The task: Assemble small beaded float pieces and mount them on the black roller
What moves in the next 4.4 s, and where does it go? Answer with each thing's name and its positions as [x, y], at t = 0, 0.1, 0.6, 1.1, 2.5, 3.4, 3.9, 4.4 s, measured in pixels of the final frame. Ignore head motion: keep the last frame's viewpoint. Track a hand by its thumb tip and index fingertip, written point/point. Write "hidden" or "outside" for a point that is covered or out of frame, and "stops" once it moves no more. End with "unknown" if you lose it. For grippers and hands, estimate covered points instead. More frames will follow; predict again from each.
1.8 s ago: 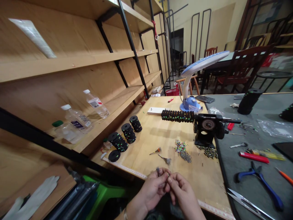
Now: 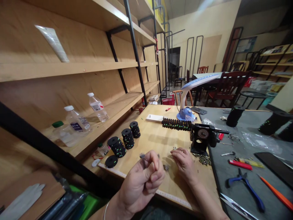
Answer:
small gray wire bundle with pale stem: [143, 156] [146, 157] [162, 173] [163, 178] [164, 183] [162, 184] stops
left hand: [158, 162]/[154, 169] [161, 162]/[158, 167] [178, 173]/[174, 181] [175, 183]/[170, 183] [168, 185]/[165, 193] [166, 184]/[162, 192] stops
right hand: [174, 156]/[170, 157] [174, 157]/[170, 156] [179, 173]/[173, 162] [170, 192]/[173, 203] [178, 186]/[174, 193] [174, 196]/[173, 205] [170, 198]/[170, 207] [169, 195]/[169, 204]

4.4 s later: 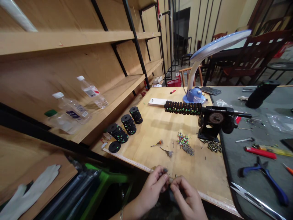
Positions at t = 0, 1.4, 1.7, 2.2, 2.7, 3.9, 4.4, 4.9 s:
small gray wire bundle with pale stem: [164, 171] [168, 178] [168, 178] [167, 179] [167, 172] [164, 170] [164, 169] [162, 169]
left hand: [170, 174]/[166, 178] [170, 181]/[170, 186] [170, 182]/[169, 184] [171, 182]/[170, 185] [170, 175]/[170, 177] [169, 172]/[164, 175] [169, 171]/[164, 175] [167, 171]/[163, 174]
right hand: [173, 184]/[173, 192] [175, 175]/[174, 181] [179, 173]/[180, 182] [178, 176]/[178, 183] [174, 180]/[176, 188] [175, 180]/[177, 188] [179, 175]/[178, 180] [178, 177]/[180, 186]

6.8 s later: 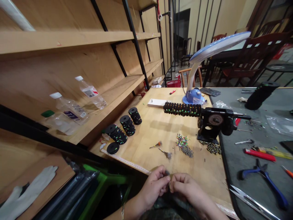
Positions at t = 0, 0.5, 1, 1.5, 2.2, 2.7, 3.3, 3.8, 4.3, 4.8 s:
right hand: [173, 187]/[173, 190] [172, 186]/[173, 190] [173, 182]/[174, 187] [170, 176]/[173, 180] [172, 176]/[170, 175] [174, 178]/[175, 182] [174, 178]/[178, 186] [173, 178]/[178, 187] [179, 175]/[178, 180] [171, 180]/[173, 189]

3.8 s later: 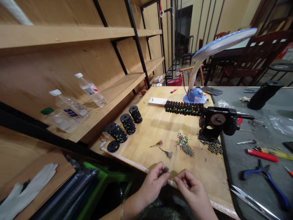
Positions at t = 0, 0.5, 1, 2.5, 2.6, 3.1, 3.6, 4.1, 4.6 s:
right hand: [174, 177]/[178, 186] [180, 174]/[179, 180] [171, 180]/[173, 188] [175, 180]/[174, 187] [175, 181]/[174, 187] [175, 178]/[174, 184] [170, 173]/[176, 177] [175, 165]/[178, 171] [180, 167]/[181, 174]

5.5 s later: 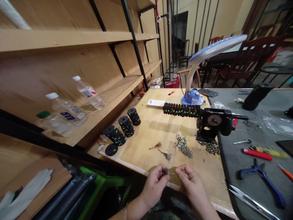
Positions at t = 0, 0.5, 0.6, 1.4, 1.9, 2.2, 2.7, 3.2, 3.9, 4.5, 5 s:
small gray wire bundle with pale stem: [165, 172] [166, 170] [166, 170] [164, 164] [151, 153] [163, 161] [166, 169] [176, 169] [157, 154] [146, 146] [146, 146]
small gray wire bundle with dark stem: [167, 156] [167, 156] [167, 156] [167, 156] [167, 156] [167, 156] [167, 156] hidden hidden [170, 158] [176, 174]
left hand: [171, 174]/[167, 177] [173, 176]/[171, 175] [173, 175]/[170, 176] [169, 167]/[167, 168] [157, 156]/[157, 156] [170, 165]/[171, 167] [178, 167]/[174, 172] [181, 172]/[177, 177] [148, 141]/[151, 139] [164, 155]/[168, 158] [182, 181]/[174, 181]
right hand: [176, 168]/[178, 175] [177, 167]/[179, 174] [177, 167]/[179, 174] [171, 178]/[175, 184] [180, 174]/[183, 180] [182, 171]/[182, 178] [185, 173]/[183, 177] [180, 175]/[180, 174] [188, 172]/[189, 179] [189, 175]/[188, 180] [186, 177]/[185, 182]

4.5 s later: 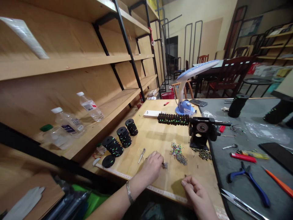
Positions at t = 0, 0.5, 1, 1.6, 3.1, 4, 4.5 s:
small gray wire bundle with dark stem: [165, 166] [170, 181] [171, 182] [171, 181] [165, 178] [166, 179] [167, 182]
left hand: [159, 163]/[163, 166] [176, 187]/[169, 188] [177, 188]/[170, 189] [177, 187]/[170, 189] [174, 180]/[170, 184] [175, 181]/[171, 186] [177, 184]/[170, 189]
right hand: [182, 180]/[183, 187] [179, 182]/[179, 189] [178, 181]/[178, 186] [175, 183]/[174, 184] [177, 182]/[179, 193] [176, 180]/[177, 190] [175, 179]/[174, 181]

